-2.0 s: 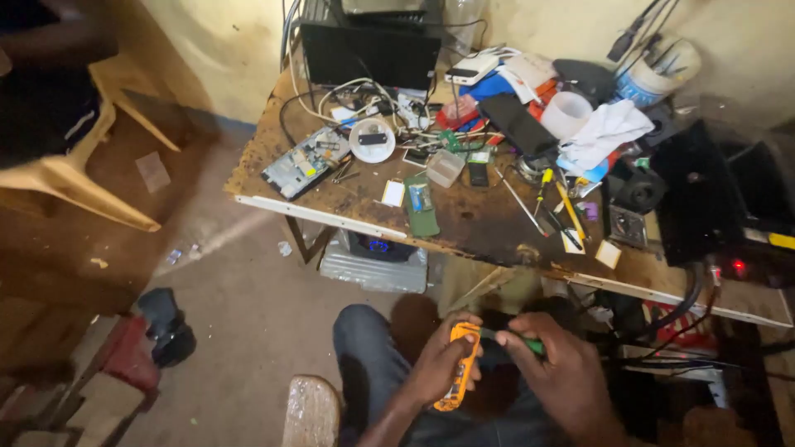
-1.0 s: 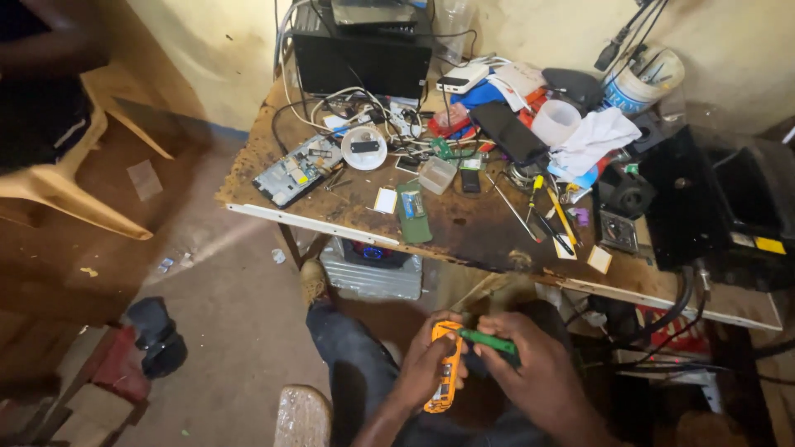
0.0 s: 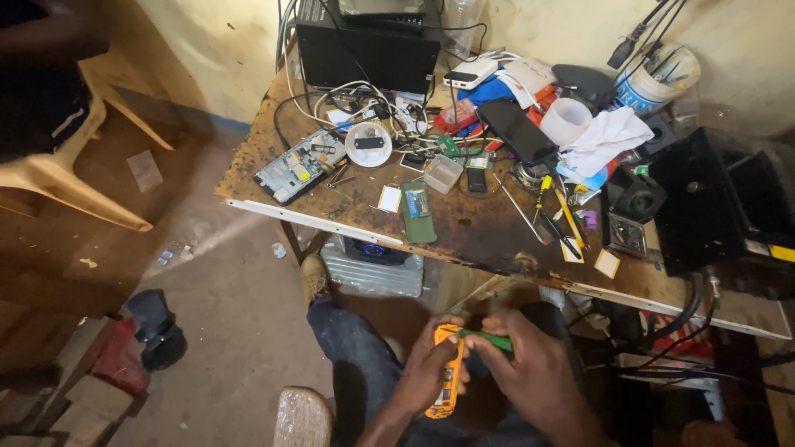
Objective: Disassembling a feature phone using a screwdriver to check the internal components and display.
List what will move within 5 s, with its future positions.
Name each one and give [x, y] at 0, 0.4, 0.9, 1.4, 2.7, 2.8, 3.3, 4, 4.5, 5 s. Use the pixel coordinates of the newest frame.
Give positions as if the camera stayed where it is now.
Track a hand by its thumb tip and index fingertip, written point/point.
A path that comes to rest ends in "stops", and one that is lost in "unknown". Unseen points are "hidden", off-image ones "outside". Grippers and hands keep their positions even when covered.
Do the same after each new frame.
orange feature phone: [445, 370] [447, 371] [437, 358] [431, 353] [426, 357] [427, 357] [428, 358] [431, 367] stops
green-handled screwdriver: [489, 339] [491, 338] [526, 265] [459, 243] [487, 327] [487, 327] [486, 328] [484, 341] stops
left hand: [454, 339]/[463, 325] [456, 338]/[463, 323] [441, 323]/[445, 308] [419, 309]/[436, 303] [400, 308]/[432, 308] [400, 308]/[433, 307] [403, 310]/[435, 309] [420, 312]/[431, 319] stops
right hand: [474, 344]/[489, 330] [473, 339]/[487, 330] [516, 269]/[520, 255] [452, 244]/[456, 236] [492, 327]/[501, 319] [492, 327]/[501, 319] [489, 333]/[500, 321] [485, 350]/[498, 333] stops

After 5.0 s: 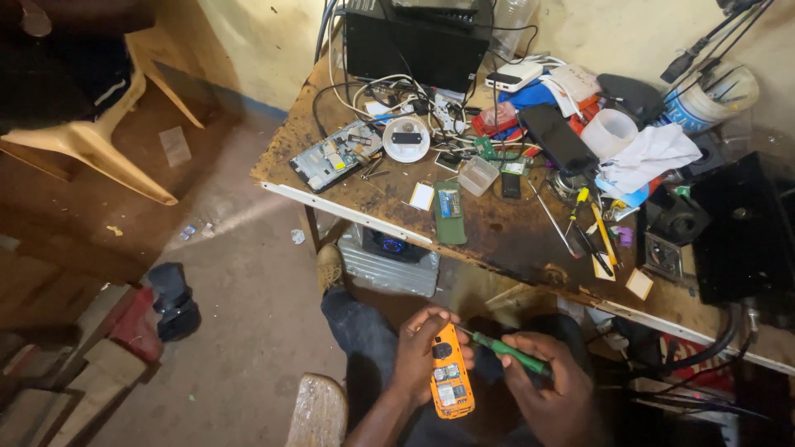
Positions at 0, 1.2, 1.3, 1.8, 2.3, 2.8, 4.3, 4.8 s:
green-handled screwdriver: [504, 350] [496, 343] [494, 344] [491, 344] [497, 342] stops
right hand: [505, 359]/[516, 342] [488, 342]/[502, 339] [487, 353]/[493, 333] [484, 353]/[488, 328] [482, 343]/[494, 331] [481, 344]/[488, 324] [476, 345]/[483, 321] [481, 344]/[495, 334]

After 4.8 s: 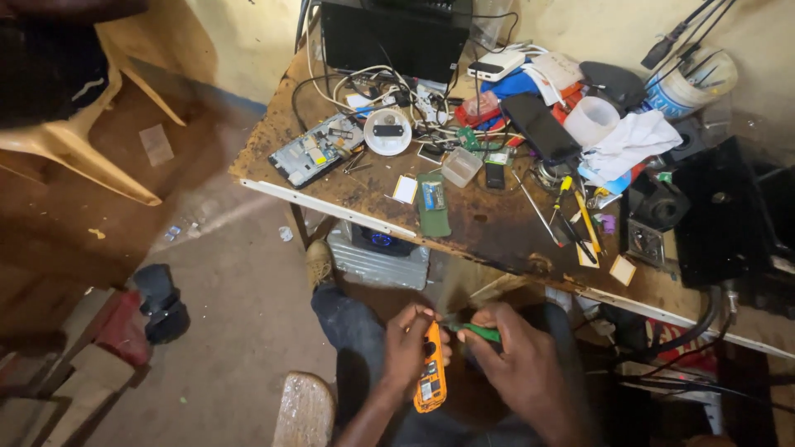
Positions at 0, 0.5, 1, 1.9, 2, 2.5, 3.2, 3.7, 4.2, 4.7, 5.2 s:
orange feature phone: [431, 366] [433, 369] [422, 351] [412, 308] [411, 308] [419, 314] [421, 320] [420, 321] [421, 315] [414, 309] [403, 303]
green-handled screwdriver: [482, 333] [481, 335] [530, 234] [520, 210] stops
blue phone battery: [432, 195] [432, 195] [432, 195] [434, 201] [432, 217] [418, 324] [417, 334] [417, 336] [424, 333] [418, 324] [405, 318]
green phone back cover: [434, 209] [434, 209] [434, 209] [434, 209] [434, 209] [434, 209] [434, 209] [434, 209] [434, 209] [434, 209] [453, 234]
left hand: [431, 313]/[438, 323] [433, 317]/[441, 325] [394, 311]/[411, 312] [387, 285]/[419, 274] [387, 284]/[420, 272] [398, 288]/[442, 286] [401, 293]/[423, 296] [405, 296]/[426, 293] [419, 312]/[428, 288] [410, 303]/[418, 274] [403, 290]/[403, 268]
right hand: [467, 337]/[481, 326] [463, 339]/[476, 327] [532, 236]/[523, 221] [438, 212]/[432, 183] [439, 205]/[439, 197] [431, 325]/[429, 306] [421, 336]/[416, 313] [424, 338]/[423, 326] [437, 326]/[426, 310] [450, 253]/[448, 244] [461, 237]/[463, 238]

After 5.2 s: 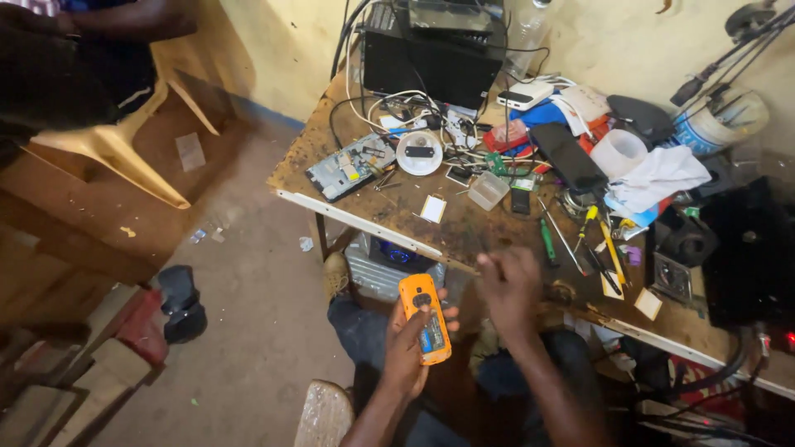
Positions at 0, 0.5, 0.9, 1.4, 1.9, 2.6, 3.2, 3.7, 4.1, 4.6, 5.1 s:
orange feature phone: [425, 319] [432, 323] [435, 330] [436, 330] [434, 331] [471, 364] [434, 342] [428, 347] [442, 350] [457, 355] [458, 357]
green phone back cover: [478, 255] [435, 329] [437, 330] [438, 329] [438, 329] [474, 364] [435, 342] [430, 346] hidden hidden hidden
left hand: [427, 306]/[426, 285] [412, 310]/[438, 293] [439, 323]/[454, 317] [411, 317]/[440, 293] [414, 315]/[445, 294] [475, 373]/[480, 366] [451, 332]/[456, 319] [392, 307]/[455, 308] [438, 314]/[440, 319] [433, 316]/[477, 330] [433, 318]/[477, 329]
right hand: [486, 259]/[488, 259] [455, 353]/[462, 379] [459, 354]/[462, 376] [436, 381]/[457, 338] [439, 373]/[453, 342] [496, 338]/[480, 328] [486, 354]/[474, 376] [457, 371]/[442, 362] [455, 378]/[444, 359] [470, 369]/[446, 364] [468, 370]/[446, 360]

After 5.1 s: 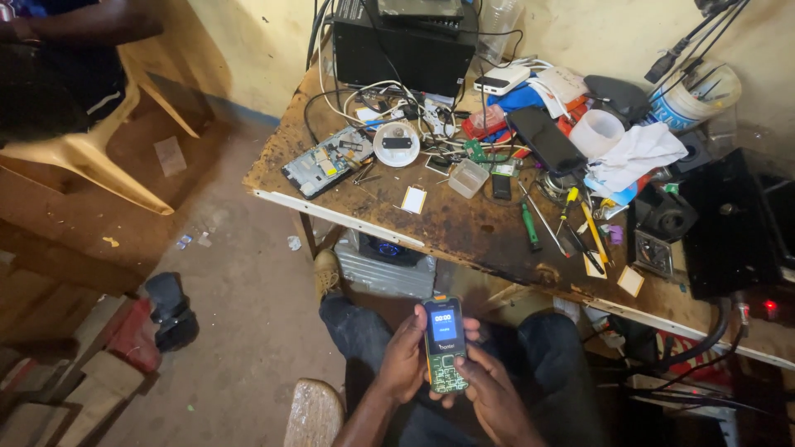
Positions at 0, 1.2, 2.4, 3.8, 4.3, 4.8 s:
orange feature phone: [446, 345] [446, 345] [428, 321] [436, 326] [442, 326] [428, 333]
left hand: [418, 308]/[463, 316] [417, 310]/[459, 307] [435, 316]/[435, 303] [461, 345]/[449, 318] [464, 361]/[472, 321] [406, 311]/[442, 315]
right hand: [457, 358]/[436, 349] [458, 361]/[437, 352] [459, 370]/[451, 337] [469, 370]/[462, 335] [449, 378]/[452, 328] [432, 381]/[441, 338]

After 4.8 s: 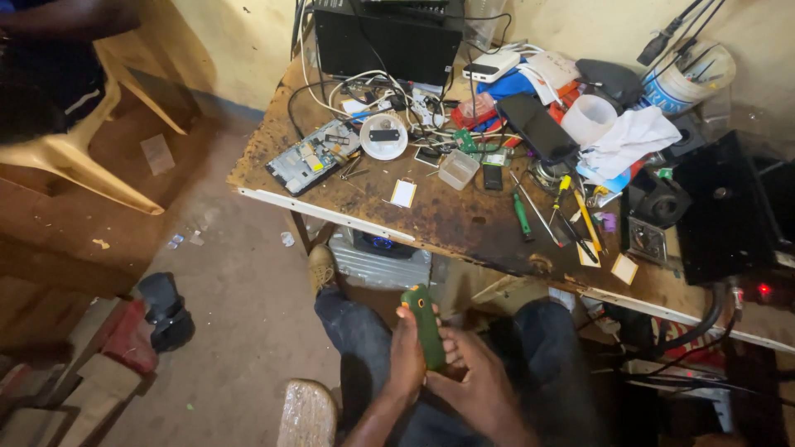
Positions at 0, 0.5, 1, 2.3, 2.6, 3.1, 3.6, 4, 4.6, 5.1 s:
orange feature phone: [422, 329] [421, 333] [423, 334] [425, 327] [430, 332] [435, 336] [441, 348] [447, 351] [438, 341] [438, 341]
green-handled screwdriver: [520, 212] [520, 212] [520, 212] [584, 249] [489, 324] [473, 323] [484, 300] [494, 300] [462, 341] [465, 342]
blue phone battery: hidden hidden hidden [427, 342] [431, 347] [435, 350] [439, 362] [446, 366] [435, 363] [436, 355]
green phone back cover: [425, 328] [424, 333] [425, 333] [458, 217] stops
left hand: [399, 308]/[437, 310] [391, 317]/[436, 316] [391, 316]/[438, 317] [392, 299]/[451, 297] [399, 303]/[458, 308] [408, 306]/[456, 314] [426, 309]/[462, 347] [438, 312]/[468, 354] [436, 332]/[459, 341] [426, 317]/[465, 320]
right hand: [427, 377]/[435, 334] [425, 385]/[438, 343] [424, 384]/[441, 349] [588, 243]/[600, 245] [499, 327]/[502, 317] [453, 329]/[452, 317] [465, 304]/[462, 315] [471, 307]/[464, 321] [451, 352]/[441, 332] [456, 355]/[454, 343]

